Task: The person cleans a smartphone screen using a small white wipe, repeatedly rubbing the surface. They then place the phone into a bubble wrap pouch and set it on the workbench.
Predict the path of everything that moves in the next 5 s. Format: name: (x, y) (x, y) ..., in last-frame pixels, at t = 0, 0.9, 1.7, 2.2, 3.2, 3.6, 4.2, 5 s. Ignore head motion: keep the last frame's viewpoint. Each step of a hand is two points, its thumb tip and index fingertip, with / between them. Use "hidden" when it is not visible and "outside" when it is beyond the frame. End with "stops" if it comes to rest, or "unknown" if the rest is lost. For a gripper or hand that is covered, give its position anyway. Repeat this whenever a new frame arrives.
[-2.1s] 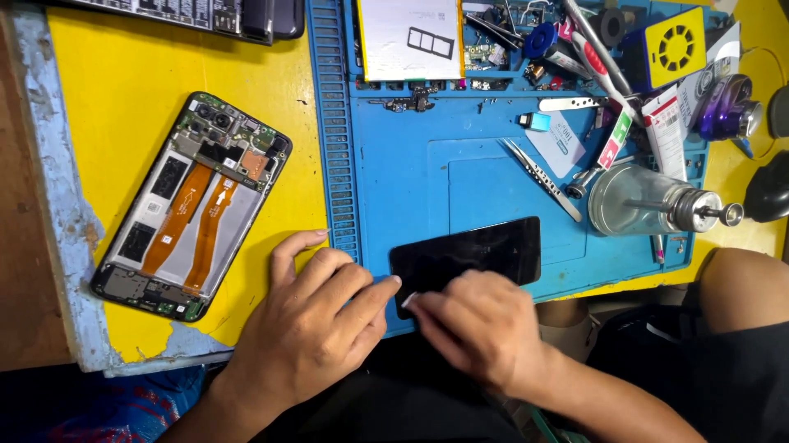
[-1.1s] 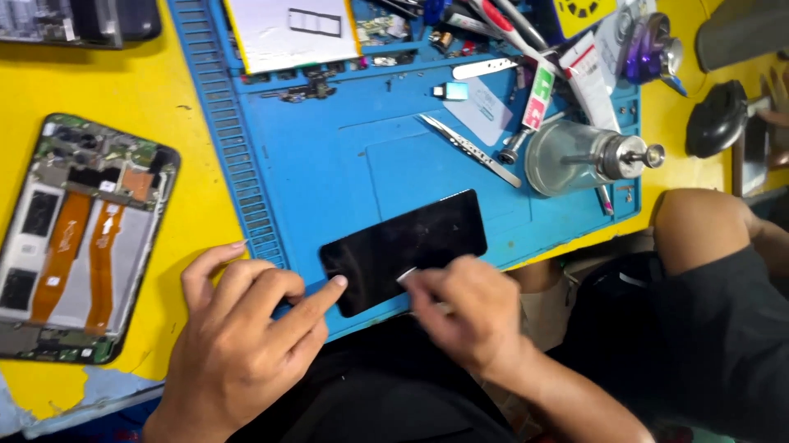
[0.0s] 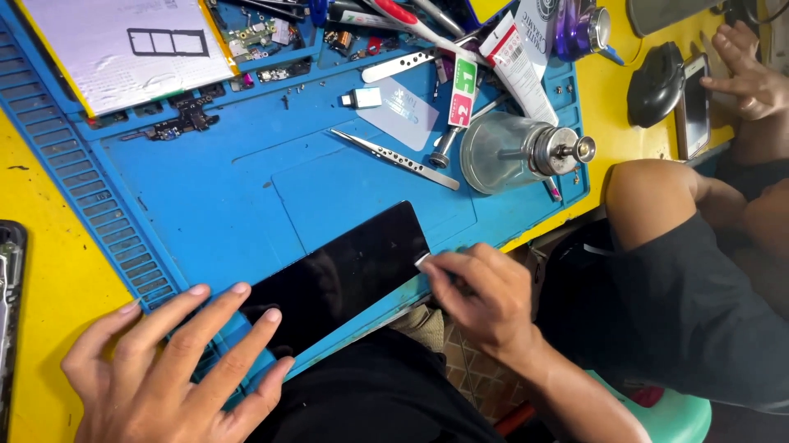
small white wipe: (422, 261) (410, 225) (390, 211) (365, 236) (379, 236) (372, 258) (370, 274) (387, 271)
right hand: (424, 265)/(432, 258) (414, 235)/(416, 222) (389, 214)/(393, 212) (362, 254)/(368, 250) (377, 246)/(387, 248) (374, 266)/(381, 261) (384, 263)/(388, 259) (398, 264)/(402, 252)

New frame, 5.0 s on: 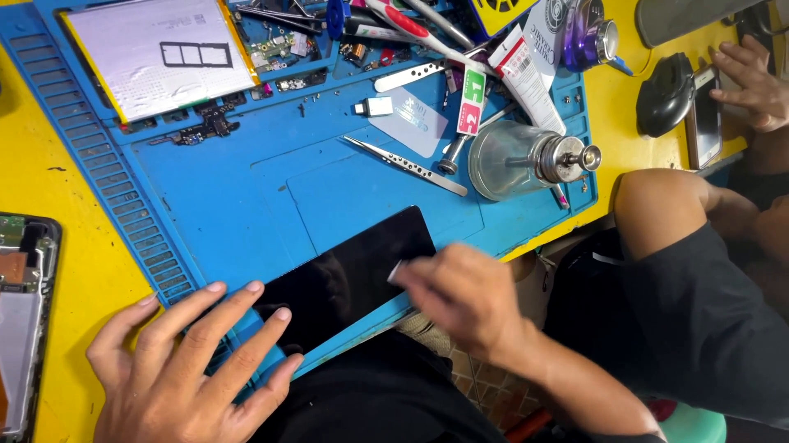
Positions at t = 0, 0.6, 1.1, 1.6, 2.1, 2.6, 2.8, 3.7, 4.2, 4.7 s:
small white wipe: (396, 273) (406, 229) (402, 212) (347, 300) (321, 264) (336, 241) (359, 232) (272, 320) (334, 247) (398, 222)
left hand: (297, 356)/(285, 320) (297, 359)/(285, 322) (297, 361)/(285, 320) (295, 351)/(283, 320) (292, 350)/(283, 321) (294, 350)/(282, 322) (295, 352)/(282, 319) (293, 349)/(252, 297) (292, 350)/(251, 299) (251, 349)/(253, 298)
right hand: (407, 267)/(411, 256) (403, 241)/(408, 230) (398, 226)/(404, 221) (357, 290)/(369, 281) (329, 274)/(336, 265) (343, 252)/(342, 244) (356, 242)/(362, 237) (283, 315)/(288, 304) (337, 256)/(340, 247) (392, 240)/(394, 236)

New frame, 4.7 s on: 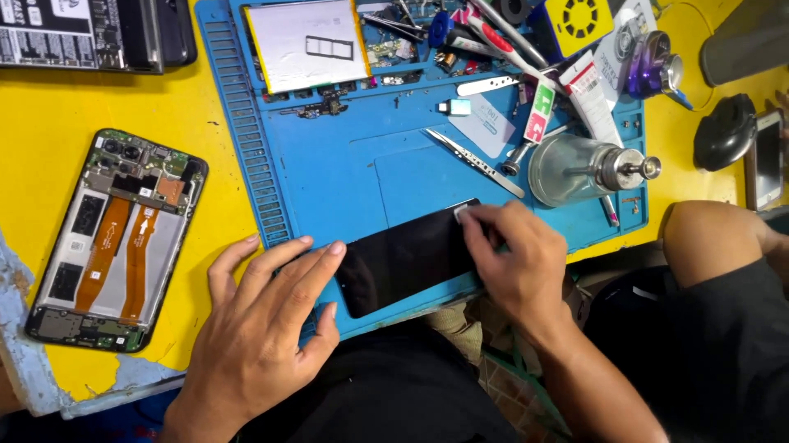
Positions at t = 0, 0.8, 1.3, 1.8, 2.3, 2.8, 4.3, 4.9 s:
small white wipe: (461, 213) (484, 233) (439, 281) (477, 210) (476, 212) (486, 250) (422, 244) (354, 311)
right hand: (453, 229)/(456, 225) (472, 247)/(479, 246) (448, 280)/(456, 280) (482, 216)/(485, 212) (481, 218)/(484, 213) (484, 255)/(493, 250) (426, 253)/(428, 249) (372, 300)/(371, 292)

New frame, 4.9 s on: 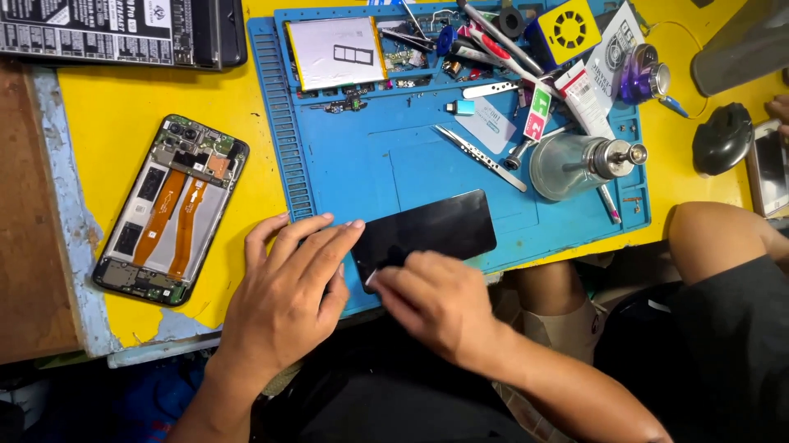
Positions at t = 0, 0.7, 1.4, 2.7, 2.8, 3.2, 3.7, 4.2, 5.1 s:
black smartphone screen panel: (423, 240) (418, 244) (415, 245) (428, 240) (425, 238) (425, 237) (424, 240) (427, 241) (448, 245)
small white wipe: (371, 281) (363, 260) (358, 253) (374, 223) (407, 209) (405, 247) (458, 221) (484, 232) (385, 179)
left hand: (336, 260)/(362, 226) (331, 266)/(359, 227) (323, 263)/(350, 219) (336, 261)/(354, 220) (336, 263)/(352, 221) (337, 263)/(353, 221) (336, 265)/(353, 224) (337, 264)/(351, 221) (424, 284)/(435, 213)
right hand: (388, 270)/(387, 265) (366, 263)/(371, 254) (361, 253)/(365, 246) (385, 223)/(386, 220) (411, 214)/(415, 211) (416, 246)/(419, 242) (457, 229)/(463, 224) (491, 236)/(494, 228) (528, 200)/(519, 191)

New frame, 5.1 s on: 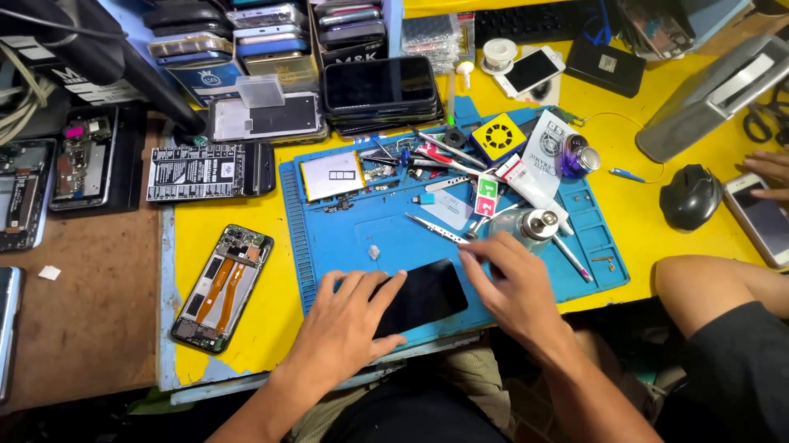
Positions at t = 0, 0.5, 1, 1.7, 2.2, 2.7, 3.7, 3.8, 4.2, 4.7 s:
black smartphone screen panel: (417, 299) (410, 287) (297, 274) (315, 268) (435, 207) (452, 212) (400, 236) (399, 236) (406, 241) (428, 226)
bubble wrap pouch with black handwriting: hidden hidden hidden hidden hidden hidden outside (35, 218) (204, 213) (266, 345)
left hand: (402, 334)/(402, 274) (387, 322)/(385, 244) (255, 307)/(320, 259) (321, 322)/(307, 252) outside outside (0, 295)/(3, 288) (53, 281)/(48, 274) (199, 260)/(189, 250) (251, 305)/(268, 294)
right hand: (463, 256)/(459, 250) (526, 296)/(516, 307) (382, 313)/(374, 280) (330, 356)/(333, 279) (434, 231)/(416, 236) (454, 250)/(438, 236) (406, 299)/(404, 255) (406, 300)/(402, 256) (416, 304)/(405, 263) (423, 296)/(421, 239)

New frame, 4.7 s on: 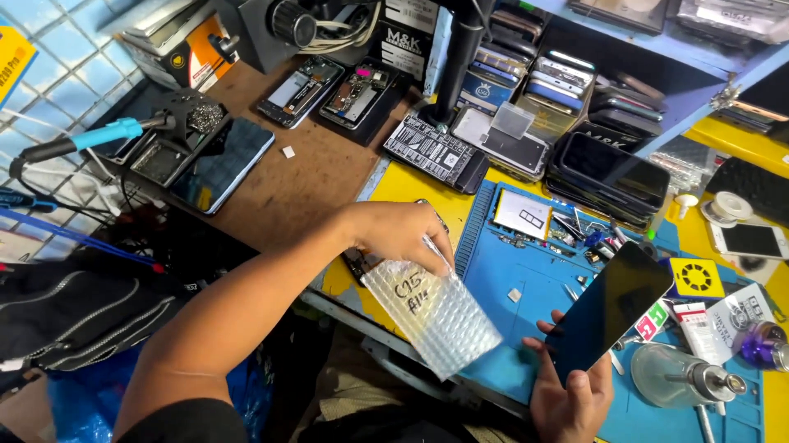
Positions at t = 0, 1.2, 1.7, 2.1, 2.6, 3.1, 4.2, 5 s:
black smartphone screen panel: (608, 313) (625, 320) (637, 308) (640, 309) (637, 318) (638, 322) (551, 358) (507, 367)
bubble wrap pouch with black handwriting: (430, 313) (448, 319) (422, 256) hidden hidden hidden hidden hidden
bubble wrap pouch with pink sticker: hidden hidden hidden hidden hidden outside (447, 189) (501, 235)
left hand: (448, 276)/(450, 275) (418, 340)/(425, 334) (369, 249)/(358, 267) outside (157, 10)/(143, 9) outside (459, 229)/(458, 210) (497, 288)/(508, 247)
right hand: (576, 367)/(579, 317) (583, 376)/(590, 329) (601, 315)/(577, 314) (591, 320)/(588, 323) (601, 328)/(586, 323) (621, 333)/(595, 322) (590, 422)/(531, 356) (556, 416)/(491, 369)

